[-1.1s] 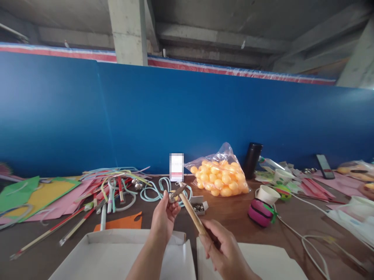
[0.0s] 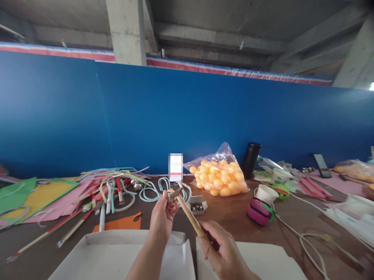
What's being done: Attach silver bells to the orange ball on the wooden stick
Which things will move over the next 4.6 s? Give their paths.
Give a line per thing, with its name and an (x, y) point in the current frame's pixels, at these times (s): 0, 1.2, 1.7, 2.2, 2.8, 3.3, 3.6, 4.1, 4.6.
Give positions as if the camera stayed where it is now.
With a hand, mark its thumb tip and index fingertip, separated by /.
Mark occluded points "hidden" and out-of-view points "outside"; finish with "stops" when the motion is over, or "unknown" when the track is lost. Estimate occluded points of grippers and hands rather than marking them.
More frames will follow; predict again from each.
small hammer with wooden handle: (191, 217) (192, 216) (195, 217) (192, 217) (218, 214) (239, 227) stops
left hand: (166, 194)/(170, 192) (167, 193)/(170, 191) (166, 194)/(170, 192) (167, 193)/(170, 192) (168, 194)/(170, 193) (170, 195)/(172, 192) (171, 195)/(172, 192) (173, 196)/(171, 191) (174, 196)/(172, 192)
right hand: (202, 238)/(195, 225) (201, 234)/(196, 223) (203, 235)/(197, 222) (202, 235)/(196, 223) (220, 217)/(216, 209) (249, 242)/(243, 229) (244, 238)/(241, 232) (201, 207)/(198, 209) (201, 204)/(198, 208)

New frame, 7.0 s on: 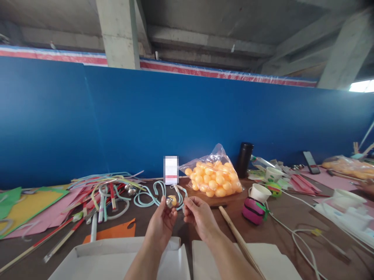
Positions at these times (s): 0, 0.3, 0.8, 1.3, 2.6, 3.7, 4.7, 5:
small hammer with wooden handle: (235, 230) (235, 230) (235, 230) (235, 230) (235, 230) (235, 230) (234, 229) (232, 222)
small silver bell tack: (186, 199) (183, 201) (180, 203) (179, 204) (179, 204) (180, 205) hidden hidden
left hand: (167, 198)/(171, 199) (166, 198)/(171, 200) (172, 199)/(177, 202) (173, 199)/(179, 203) (174, 200)/(178, 204) (175, 201)/(180, 207) (169, 199)/(174, 203) (167, 198)/(172, 200)
right hand: (186, 197)/(186, 205) (183, 201)/(183, 205) (182, 204)/(181, 204) (182, 204)/(182, 204) (182, 205)/(183, 205) (181, 205)/(183, 208) (242, 244)/(242, 240) (235, 228)/(232, 234)

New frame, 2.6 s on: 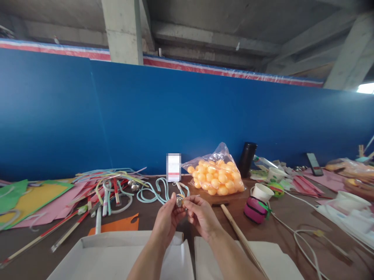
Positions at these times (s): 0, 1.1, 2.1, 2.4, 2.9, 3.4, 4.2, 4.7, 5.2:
small hammer with wooden handle: (237, 229) (237, 229) (235, 227) (235, 221) (194, 206) (190, 214) (192, 213) stops
orange ball studded with silver bells: (179, 201) (180, 203) (177, 199) (175, 199) (168, 194) stops
left hand: (177, 196)/(181, 200) (179, 197)/(183, 203) (173, 195)/(177, 199) (170, 195)/(175, 197) (164, 194)/(168, 193) (166, 195)/(169, 195) stops
right hand: (185, 201)/(186, 202) (185, 202)/(186, 204) (243, 241)/(243, 238) (238, 226)/(233, 231) (198, 219)/(195, 220) (196, 232)/(191, 223) (199, 229)/(192, 225) stops

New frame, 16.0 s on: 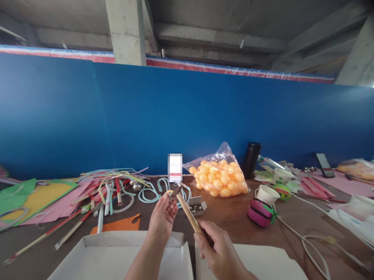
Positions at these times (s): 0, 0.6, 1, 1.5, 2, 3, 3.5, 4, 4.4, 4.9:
small hammer with wooden handle: (191, 218) (190, 217) (190, 215) (189, 217) (188, 216) (185, 218) (189, 225) (230, 228) (238, 239) (230, 221)
right hand: (198, 234)/(193, 228) (198, 233)/(194, 227) (199, 233)/(194, 225) (198, 236)/(192, 226) (199, 235)/(193, 224) (197, 236)/(192, 225) (198, 233)/(193, 223) (236, 225)/(234, 214) (250, 247)/(244, 231) (209, 214)/(206, 208)

